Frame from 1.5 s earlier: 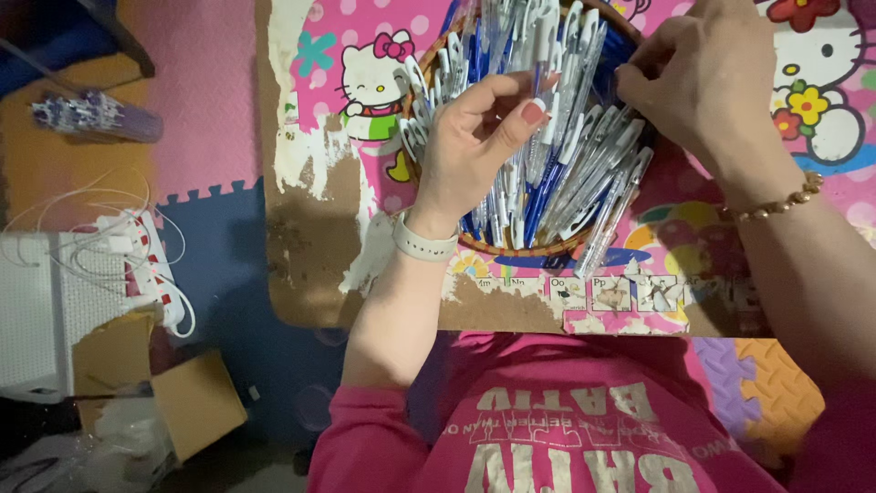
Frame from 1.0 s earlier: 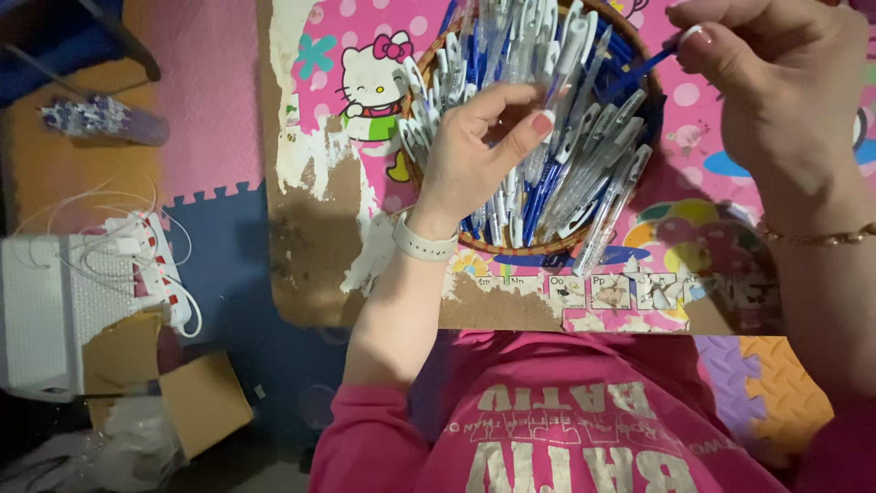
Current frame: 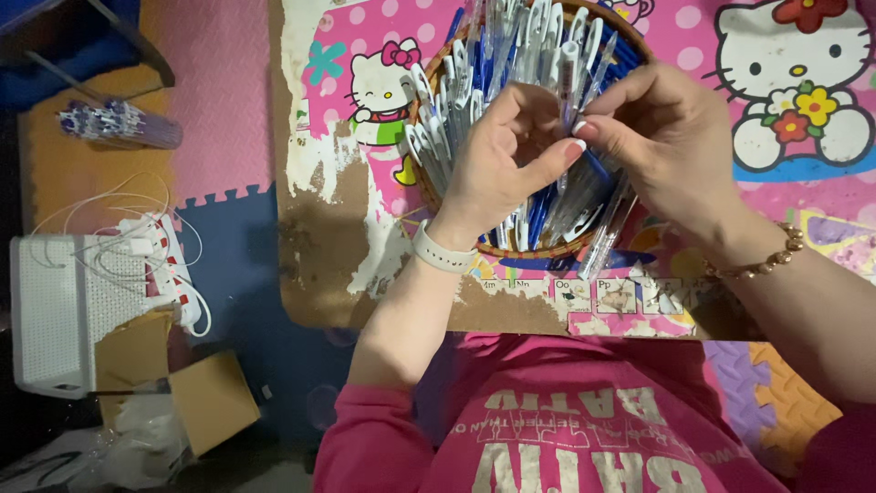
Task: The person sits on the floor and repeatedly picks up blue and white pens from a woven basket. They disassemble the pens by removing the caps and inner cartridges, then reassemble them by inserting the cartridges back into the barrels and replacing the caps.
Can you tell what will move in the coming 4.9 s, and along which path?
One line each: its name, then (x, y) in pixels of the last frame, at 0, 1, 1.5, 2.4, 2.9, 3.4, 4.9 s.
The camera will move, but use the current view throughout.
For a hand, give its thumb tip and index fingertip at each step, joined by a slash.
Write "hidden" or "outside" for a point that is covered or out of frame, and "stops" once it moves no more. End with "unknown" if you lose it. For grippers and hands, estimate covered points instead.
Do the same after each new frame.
clear pen with white clip: (567, 110) (588, 142) (594, 151) (608, 157) (617, 159) (609, 153) (604, 161)
blue pen inner tube: (575, 130) (707, 63) (683, 71) (670, 74) (680, 83) (673, 83) (656, 101)
left hand: (577, 147)/(561, 114) (593, 173)/(582, 166) (593, 181)/(585, 170) (587, 192)/(599, 141) (587, 201)/(607, 154) (587, 192)/(602, 140) (584, 198)/(601, 145)
right hand: (577, 123)/(595, 115) (697, 79)/(702, 45) (677, 81)/(692, 34) (671, 86)/(691, 48) (703, 66)/(704, 51) (687, 74)/(700, 63) (657, 92)/(656, 88)

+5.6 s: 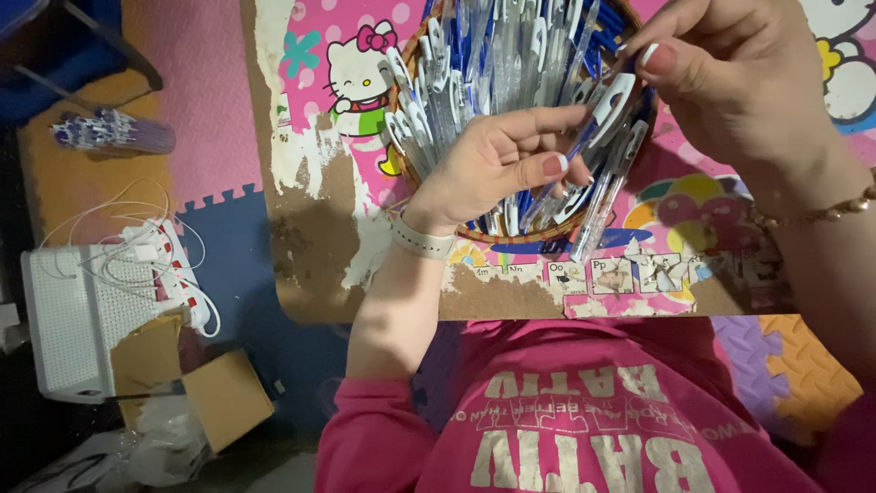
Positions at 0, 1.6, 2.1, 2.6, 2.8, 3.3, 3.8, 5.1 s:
clear pen with white clip: (584, 134) (568, 119) hidden hidden hidden hidden hidden hidden
clear pen with white clip: hidden hidden hidden hidden hidden hidden (547, 103) (510, 68)
left hand: (564, 166)/(588, 114) (551, 142)/(573, 86) (535, 119)/(552, 96) (514, 102)/(533, 81) (521, 105)/(537, 84) (598, 165)/(614, 126) (549, 121)/(561, 72) (518, 89)/(496, 31)
right hand: (644, 55)/(632, 45) (615, 68)/(617, 26) unknown

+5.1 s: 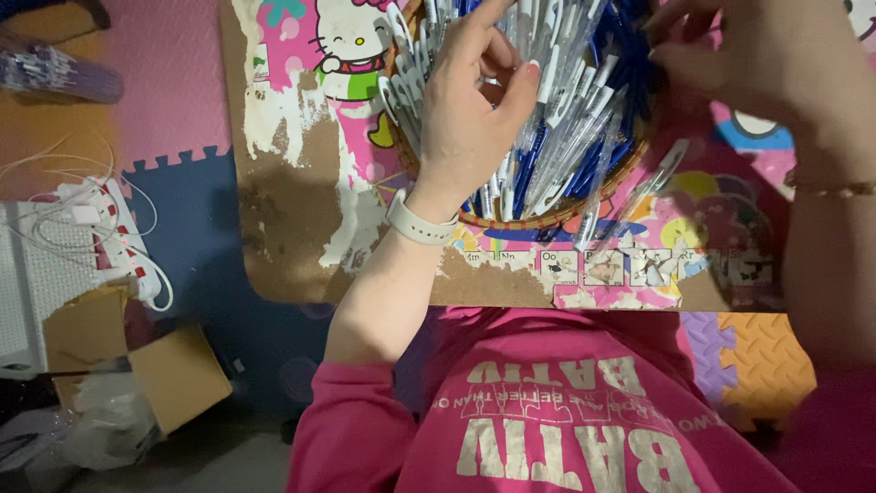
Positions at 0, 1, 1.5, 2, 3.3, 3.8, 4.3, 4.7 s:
clear pen with white clip: (526, 41) (568, 63) (573, 57) (566, 57) (589, 86) (564, 57) (548, 46) (530, 35)
left hand: (530, 66)/outside (563, 99)/(568, 29) (572, 103)/(566, 32) (568, 98)/(561, 29) (569, 114)/(597, 55) (548, 95)/(559, 28) (536, 83)/(544, 20) (531, 68)/(528, 9)
right hand: (661, 56)/(661, 37) (651, 50)/(668, 28) (609, 73)/(622, 62) (582, 93)/(600, 81) (654, 18)/(657, 23) (636, 26)/(655, 28) (638, 30)/(654, 55) (652, 36)/(659, 29)

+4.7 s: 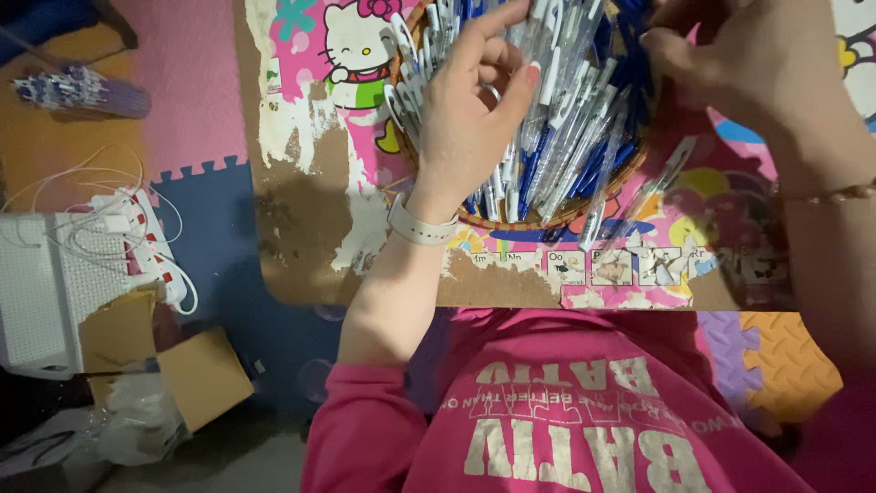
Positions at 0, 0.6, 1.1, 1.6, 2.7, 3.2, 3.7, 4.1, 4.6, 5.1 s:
clear pen with white clip: (528, 38) (521, 31) (517, 35) (518, 37) (517, 22) (516, 26) (558, 40) (558, 59) (566, 62) (560, 49)
left hand: (530, 70)/(525, 13) (523, 63)/(516, 14) (519, 62)/(510, 20) (519, 59)/(507, 37) (519, 68)/(508, 5) (520, 67)/(507, 4) (540, 78)/(544, 21) (548, 84)/(558, 26) (553, 82)/(570, 27) (558, 88)/(563, 24)
right hand: (655, 32)/(662, 26) (650, 142)/(630, 129) (589, 143)/(581, 136) (577, 106)/(573, 98) (595, 173)/(574, 173) (570, 183)/(552, 181) outside outside outside outside

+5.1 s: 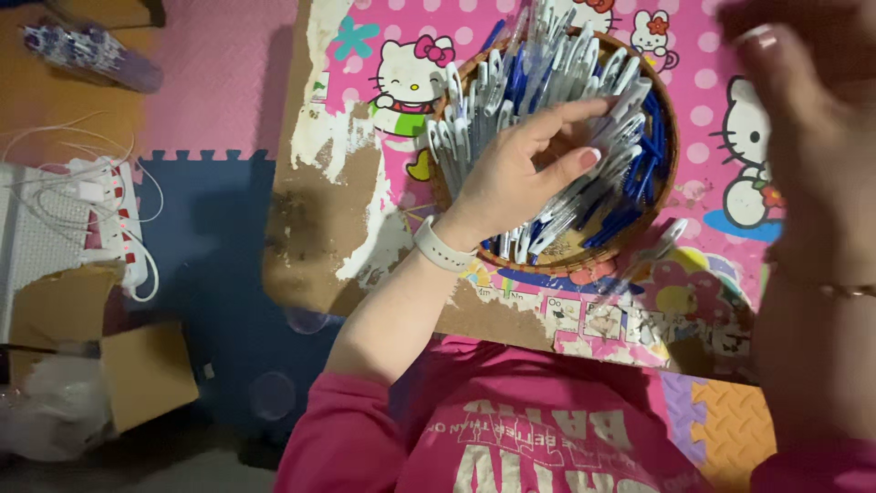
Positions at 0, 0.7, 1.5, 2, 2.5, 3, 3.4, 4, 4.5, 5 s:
clear pen with white clip: (602, 126) (569, 102) (586, 119) (582, 119) (599, 171) (603, 177) (601, 178) (603, 182) (604, 182) (590, 164)
blue pen inner tube: hidden hidden (653, 112) (603, 144) (720, 78) (702, 87) (690, 96) (680, 112) (679, 125) (611, 104)
left hand: (595, 157)/(608, 107) (566, 125)/(570, 76) (581, 141)/(589, 93) (579, 142)/(587, 89) (589, 190)/(609, 151) (589, 196)/(608, 156) (589, 197)/(608, 157) (590, 199)/(609, 159) (589, 201)/(613, 172) (592, 174)/(597, 173)
right hand: (751, 33)/(745, 12) (672, 146)/(675, 142) (680, 106)/(688, 108) (617, 156)/(617, 144) (718, 97)/(705, 81) (676, 110)/outside (686, 107)/(714, 58) (692, 99)/(699, 77) (692, 119)/(694, 88) (605, 76)/(592, 56)

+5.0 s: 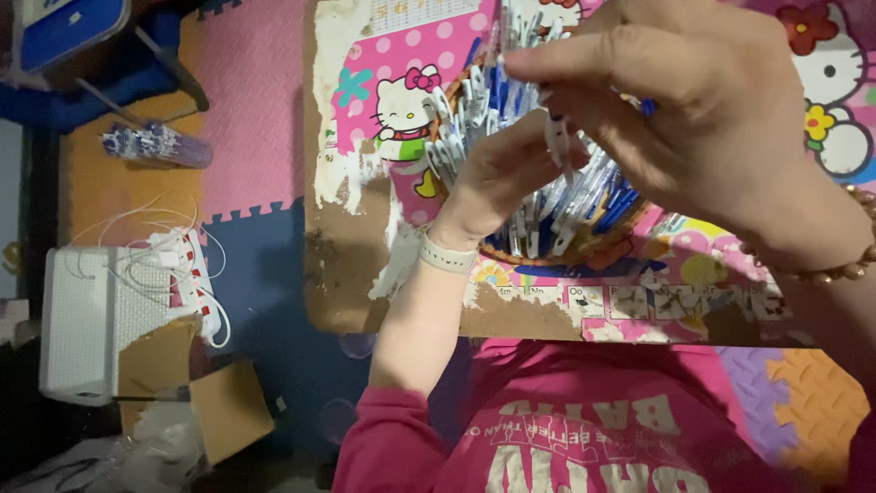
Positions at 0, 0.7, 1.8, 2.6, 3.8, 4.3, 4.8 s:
clear pen with white clip: (563, 153) (566, 136) (582, 154) (576, 165) (576, 156) hidden hidden
blue pen inner tube: (550, 99) (586, 49) (624, 68) (623, 90) (611, 86) hidden hidden
left hand: (567, 162)/(571, 160) (557, 160)/(576, 112) (570, 181)/(593, 140) (568, 182)/(589, 146) (566, 172)/(585, 128) (561, 148)/(575, 119) (558, 145)/(575, 112)
right hand: (540, 76)/(519, 63) (589, 27)/(591, 13) (630, 56)/(635, 35) (629, 88)/(619, 73) (607, 110)/(605, 69) unknown

